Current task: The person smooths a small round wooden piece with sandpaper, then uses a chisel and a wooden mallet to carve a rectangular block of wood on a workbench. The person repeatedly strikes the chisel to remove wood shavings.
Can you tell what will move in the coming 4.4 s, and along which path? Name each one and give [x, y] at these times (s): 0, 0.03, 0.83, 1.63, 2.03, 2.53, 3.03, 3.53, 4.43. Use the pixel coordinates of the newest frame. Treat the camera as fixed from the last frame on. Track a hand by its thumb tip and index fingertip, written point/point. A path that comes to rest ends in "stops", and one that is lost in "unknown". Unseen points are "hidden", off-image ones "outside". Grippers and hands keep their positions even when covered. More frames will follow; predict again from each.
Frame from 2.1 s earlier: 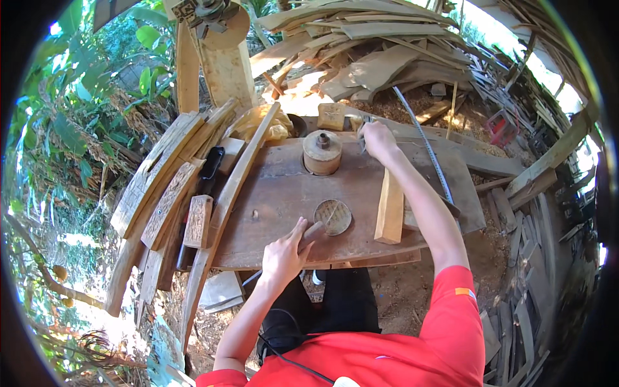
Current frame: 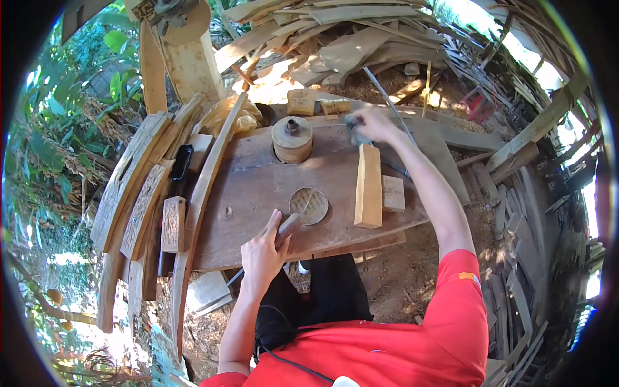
wooden-handled chisel: [281, 235] [279, 235] [300, 230] [290, 232] [278, 236] [277, 234] [292, 230] [285, 231] [283, 234]
crumpled grey sandpaper cloth: [356, 130] [340, 132] [370, 116] [295, 128] [256, 137] [304, 125] [333, 107] [271, 123] [247, 158]
right hand: [364, 119]/[362, 115] [357, 125]/[354, 120] [353, 116]/[348, 115] [260, 132]/[254, 128] [267, 121]/[265, 122] [300, 128]/[305, 123] [340, 115]/[336, 114] [287, 123]/[287, 121] [263, 158]/[257, 158]

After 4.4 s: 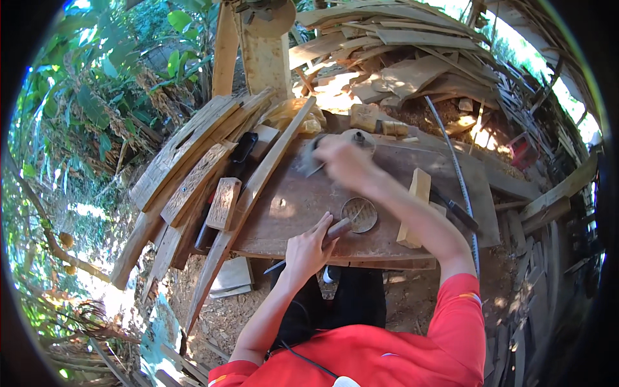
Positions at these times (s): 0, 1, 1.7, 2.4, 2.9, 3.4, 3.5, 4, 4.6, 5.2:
wooden-handled chisel: [329, 236] [309, 288] [303, 300] [318, 289] [341, 290] [324, 279] [328, 282] [323, 281] [308, 277] [317, 278]
crumpled grey sandpaper cloth: [311, 158] [275, 226] [313, 261] [414, 273] [445, 244] [457, 234] [457, 218] [447, 292] [437, 284] [460, 198]
left hand: [336, 239]/[330, 216] [319, 294]/[328, 272] [316, 303]/[321, 286] [332, 290]/[331, 280] [348, 296]/[354, 269] [333, 280]/[336, 261] [339, 283]/[343, 264] [337, 282]/[336, 276] [323, 279]/[318, 276] [331, 284]/[325, 274]
right hand: [327, 161]/[321, 160] [287, 234]/[285, 230] [329, 274]/[328, 268] [421, 282]/[423, 274] [444, 258]/[444, 248] [461, 241]/[463, 232] [458, 229]/[459, 221] [456, 292]/[460, 287] [440, 289]/[444, 286] [454, 211]/[467, 199]

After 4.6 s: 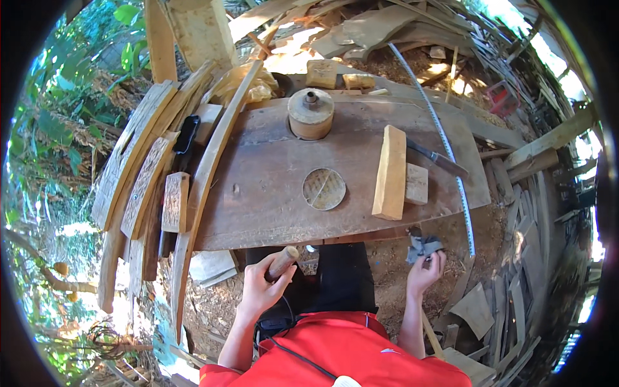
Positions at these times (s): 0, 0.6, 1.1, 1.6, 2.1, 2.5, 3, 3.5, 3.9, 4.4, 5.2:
wooden-handled chisel: [277, 267] [285, 268] [316, 263] [452, 242] [418, 204] [398, 191] [354, 181] [365, 220] [417, 210] [255, 300] [234, 318]
crumpled grey sandpaper cloth: [423, 248] [438, 155] [427, 151] stops
long yellow wooden mallet block: [390, 172] [390, 172] [390, 172] [390, 172] [367, 173] [252, 212] [252, 212] [256, 208] [263, 208] [265, 203] [266, 201]
small rectangular wooden block: [416, 184] [416, 184] [416, 184] [416, 184] [412, 181] [381, 172] [314, 150] [321, 156] stops
round patterned wooden disc: [324, 189] [324, 189] [324, 189] [324, 189] [324, 189] [324, 189] [324, 189] [345, 194] [401, 173] [408, 175] [408, 175]
left hand: [293, 267]/[287, 263] [302, 272]/[293, 261] [334, 271]/[330, 247] [389, 225]/[376, 184] [347, 194]/[342, 172] [247, 252]/[236, 222] [256, 256]/[232, 226] [276, 253]/[241, 222] [294, 252]/[249, 218] [282, 273]/[270, 264] [261, 307]/[244, 280]
right hand: [426, 253]/[430, 249] [434, 171]/[447, 156] [335, 271]/[341, 246] [463, 223]/[455, 230] [398, 196]/[429, 175] [377, 190]/[391, 166] [311, 168]/[326, 146] [356, 218]/[357, 199] [401, 197]/[407, 185] [270, 297]/[262, 249] [281, 225]/[290, 190]

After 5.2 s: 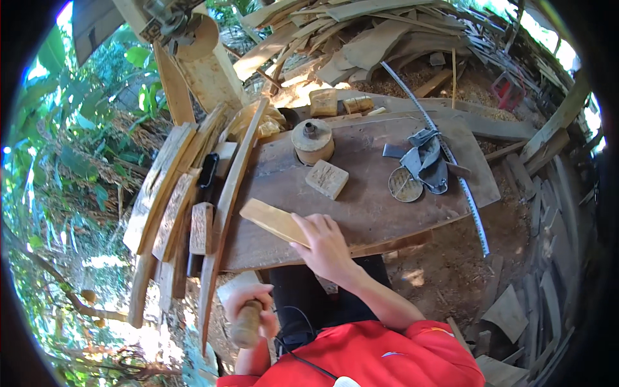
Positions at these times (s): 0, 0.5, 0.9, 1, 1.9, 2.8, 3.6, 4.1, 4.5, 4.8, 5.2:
wooden-handled chisel: [249, 321] [305, 205] [315, 185] [315, 185] [335, 218] [290, 205] [296, 190] [318, 182] [356, 188] [362, 191] [369, 185]
long yellow wooden mallet block: [279, 223] [394, 173] [375, 174] [376, 174] [391, 177] [387, 177] [385, 177] [386, 177] [412, 185] [450, 214] [492, 317]
small rectangular wooden block: [327, 179] [327, 178] [319, 168] [319, 169] stops
left hand: [271, 310]/[258, 290] [304, 210]/[317, 186] [315, 189]/[312, 180] [314, 189]/[310, 182] [356, 225]/[340, 190] [311, 185]/[306, 195] [320, 165]/[315, 181] [341, 162]/[333, 181] [367, 169]/[354, 186] [370, 175]/[356, 190] [375, 185]/[367, 183]
right hand: [295, 244]/[300, 212] [408, 197]/[382, 186] [395, 196]/[372, 187] [397, 196]/[372, 188] [412, 204]/[383, 188] [405, 201]/[379, 188] [403, 200]/[378, 189] [400, 197]/[379, 188] [397, 224]/[398, 193] [413, 257]/[435, 207] [460, 320]/[486, 261]

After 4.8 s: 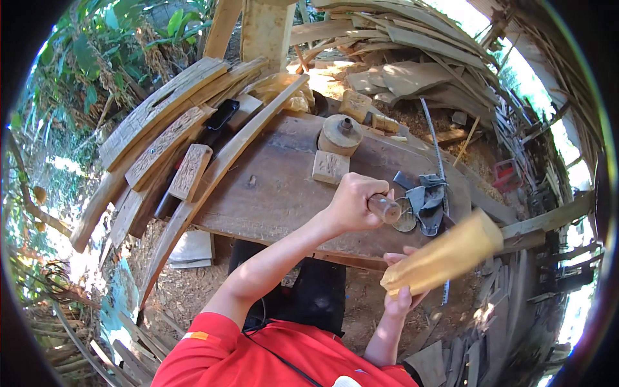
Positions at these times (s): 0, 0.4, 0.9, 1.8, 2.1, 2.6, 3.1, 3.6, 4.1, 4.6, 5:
wooden-handled chisel: [377, 204] [384, 202] [386, 215] [373, 223] [368, 225] [336, 172] [317, 182] [359, 241] [379, 184] [387, 187] [382, 203]
long yellow wooden mallet block: [443, 255] [463, 349] [410, 256] [405, 305] [388, 267] [407, 289] [397, 277] [406, 280] [469, 280] [481, 311] [418, 239]
left hand: [391, 193]/[372, 201] [389, 204]/[384, 199] [384, 216]/[383, 209] [379, 224]/[373, 215] [378, 223]/[369, 218] [346, 179]/[347, 170] [317, 186]/[323, 173] [380, 237]/[360, 235] [393, 181]/[373, 188] [391, 190]/[389, 185] [388, 208]/[384, 199]
right hand: [398, 280]/[427, 245] [433, 346]/[463, 304] [381, 283]/[392, 270] [372, 302]/[392, 285] [358, 295]/[378, 275] [368, 294]/[383, 277] [362, 287]/[377, 275] [372, 289]/[391, 275] [428, 291]/[442, 265] [411, 276]/[428, 256] [390, 276]/[408, 260]

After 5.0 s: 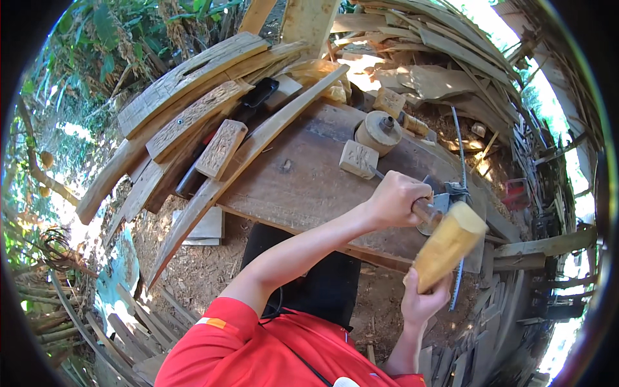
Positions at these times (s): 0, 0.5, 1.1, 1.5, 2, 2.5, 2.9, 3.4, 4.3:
wooden-handled chisel: [418, 206] [405, 224] [405, 223] [348, 171] [345, 175] [359, 178] [386, 254] [404, 238] [429, 205]
long yellow wooden mallet block: [448, 247] [430, 279] [428, 280] [428, 257] [425, 231] [424, 230] [428, 229] [433, 230] [467, 245]
small rectangular wooden block: [359, 160] [359, 160] [359, 160] [364, 155] [365, 161] [376, 167] stops
left hand: [422, 212]/[421, 202] [412, 223]/[408, 215] [414, 211]/[404, 210] [369, 176]/[356, 145] [350, 183]/[371, 167] [363, 187]/[382, 176] [403, 258]/[391, 247] [423, 236]/[403, 232] [436, 207]/[433, 201]
right hand: [418, 279]/[435, 265] [394, 289]/[409, 277] [394, 289]/[411, 275] [399, 268]/[411, 256] [401, 240]/[408, 230] [402, 240]/[407, 230] [402, 242]/[409, 232] [405, 242]/[410, 234] [444, 295]/[463, 273]

